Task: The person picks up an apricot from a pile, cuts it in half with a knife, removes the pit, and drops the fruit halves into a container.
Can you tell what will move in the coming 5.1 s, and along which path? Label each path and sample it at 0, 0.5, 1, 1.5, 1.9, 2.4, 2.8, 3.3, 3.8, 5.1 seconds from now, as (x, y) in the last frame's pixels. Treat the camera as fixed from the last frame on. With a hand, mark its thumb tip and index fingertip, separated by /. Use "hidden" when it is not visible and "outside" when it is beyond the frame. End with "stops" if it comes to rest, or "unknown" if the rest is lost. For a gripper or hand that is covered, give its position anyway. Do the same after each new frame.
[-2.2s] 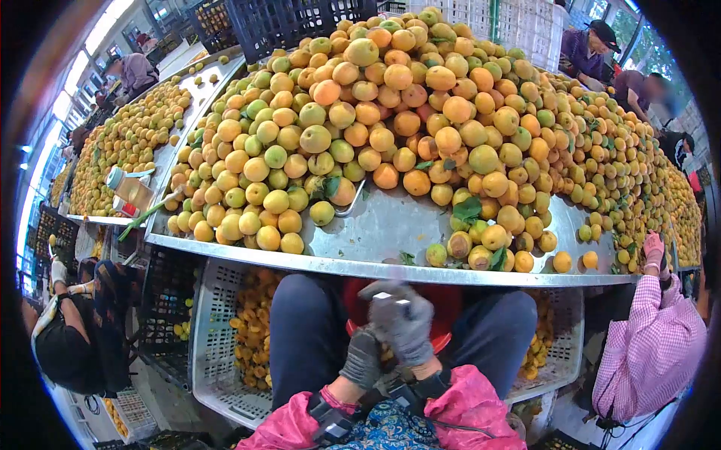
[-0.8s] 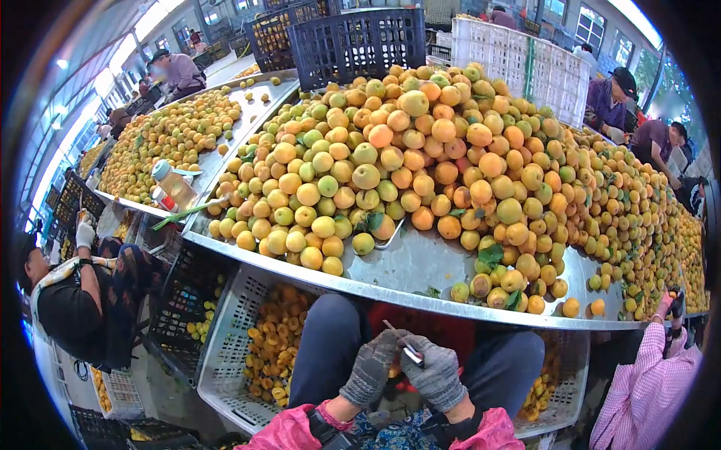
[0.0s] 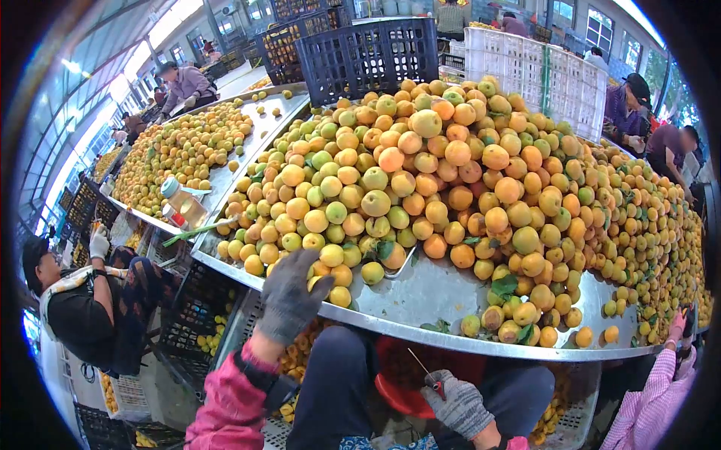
curved knife with red handle: (431, 378) (448, 368) (467, 357) (469, 384) (472, 380) (473, 415) (464, 411) (454, 409) (454, 407) (433, 412)
large yellow apricot: (375, 179) (372, 183) (442, 357) (452, 375) (461, 376) (476, 396) (452, 405) (447, 407) (447, 392) (421, 409)
left hand: (328, 281)/(318, 256) (377, 224)/(367, 192) (443, 364)/(442, 338) (439, 376)/(458, 365) (445, 380)/(463, 368) (477, 412)/(478, 376) (448, 423)/(460, 388) (439, 426)/(455, 394) (435, 407)/(452, 367) (422, 391)/(427, 393)
right hand: (422, 393)/(433, 383) (439, 380)/(444, 362) (455, 371)/(460, 352) (455, 401)/(449, 396) (460, 402)/(472, 377) (467, 417)/(467, 403) (454, 427)/(460, 409) (447, 427)/(455, 411) (437, 417)/(457, 384) (415, 424)/(429, 387)

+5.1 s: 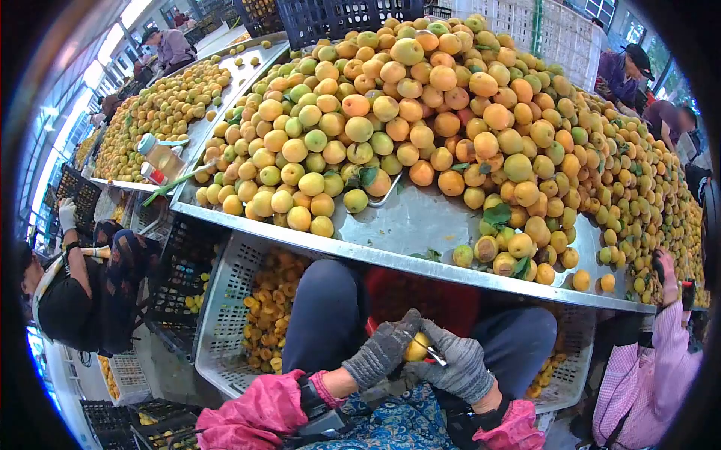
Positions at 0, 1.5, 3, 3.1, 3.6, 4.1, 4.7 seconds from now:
curved knife with red handle: (428, 350) (474, 318) (448, 325) (441, 326) (448, 327) (483, 322) (496, 324)
large yellow apricot: (415, 346) (422, 332) (284, 367) (320, 366) (407, 333) (402, 320) (355, 338)
left hand: (414, 327)/(420, 331) (378, 306)/(415, 316) (254, 337)/(300, 345) (295, 345)/(338, 340) (407, 362)/(397, 325) (384, 294)/(416, 299) (336, 305)/(386, 302)
right hand: (409, 366)/(423, 322) (474, 322)/(439, 305) (440, 355)/(411, 324) (423, 353)/(406, 319) (400, 344)/(417, 311) (438, 335)/(440, 314) (444, 339)/(449, 313)

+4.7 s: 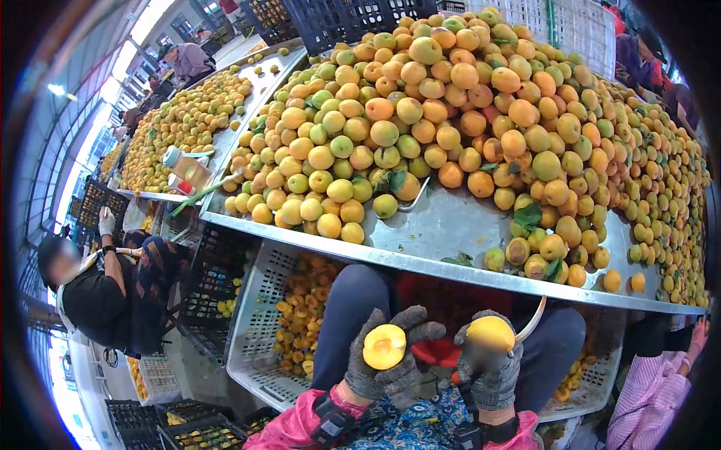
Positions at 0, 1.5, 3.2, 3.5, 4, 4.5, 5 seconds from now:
curved knife with red handle: (525, 332) (470, 337) (502, 306) (505, 302) (505, 304) (494, 312) (504, 306)
large yellow apricot: (384, 346) (420, 339) (440, 366) (439, 370) (453, 365) (445, 372) (447, 361)
left hand: (366, 313)/(416, 309) (416, 328)/(429, 321) (441, 336)/(453, 337) (437, 333)/(458, 344) (469, 368)/(470, 354) (447, 350)/(452, 337) (461, 356)/(467, 348)
right hand: (473, 348)/(479, 321) (446, 334)/(446, 327) (475, 306)/(468, 311) (485, 303)/(474, 317) (487, 301)/(479, 319) (464, 309)/(460, 322) (479, 300)/(472, 312)

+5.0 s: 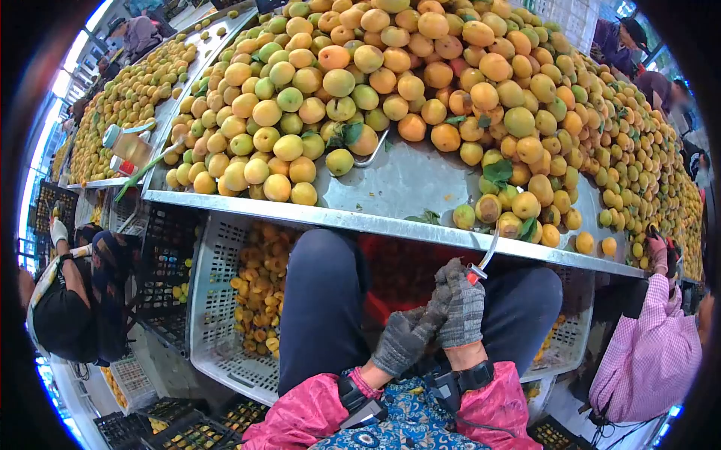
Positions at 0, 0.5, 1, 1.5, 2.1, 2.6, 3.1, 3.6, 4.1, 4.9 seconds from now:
curved knife with red handle: (480, 268) (501, 271) (439, 299) (430, 302) (421, 328) (461, 300) (470, 302) (492, 307) (501, 298) (472, 313)
large yellow apricot: (421, 331) (423, 318) (425, 304) (420, 315) (415, 326) (392, 323) (271, 338) hidden hidden hidden
small green apricot: (463, 216) (463, 216) (463, 216) (463, 216) (463, 216) (463, 216) (463, 216) (463, 216) (466, 216) (463, 303)
left hand: (437, 324)/(442, 315) (437, 316)/(437, 312) (415, 309)/(422, 292) (412, 316)/(420, 304) (404, 343)/(409, 318) (401, 336)/(399, 309) (237, 319)/(272, 304) (402, 219)/(399, 202) (475, 226)/(466, 209) (478, 322)/(473, 287)
right hand: (452, 262)/(444, 275) (477, 262)/(462, 274) (418, 316)/(424, 299) (408, 327)/(416, 307) (408, 343)/(418, 321) (435, 309)/(433, 297) (444, 314)/(444, 306) (475, 316)/(469, 307) (492, 303)/(475, 296) (459, 339)/(455, 321)

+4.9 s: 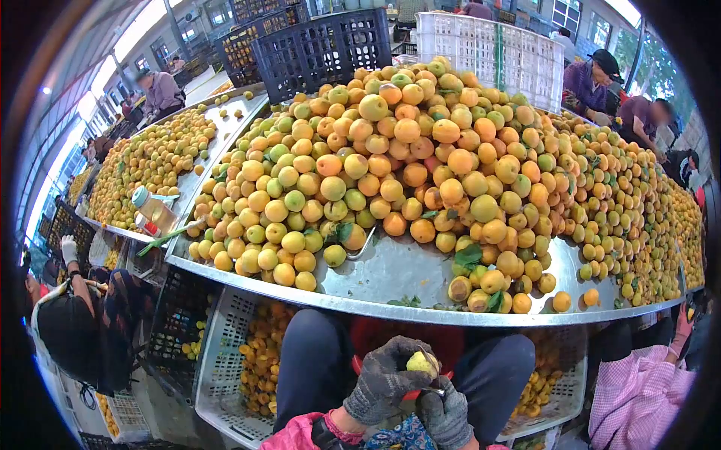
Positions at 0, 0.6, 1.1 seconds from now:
small green apricot: (421, 365) (411, 378) hidden
left hand: (429, 377)/(427, 352) (418, 393)/(416, 368) (412, 381)/(421, 372)
right hand: (420, 393)/(423, 381) (429, 408)/(433, 393) (422, 399)/(429, 386)

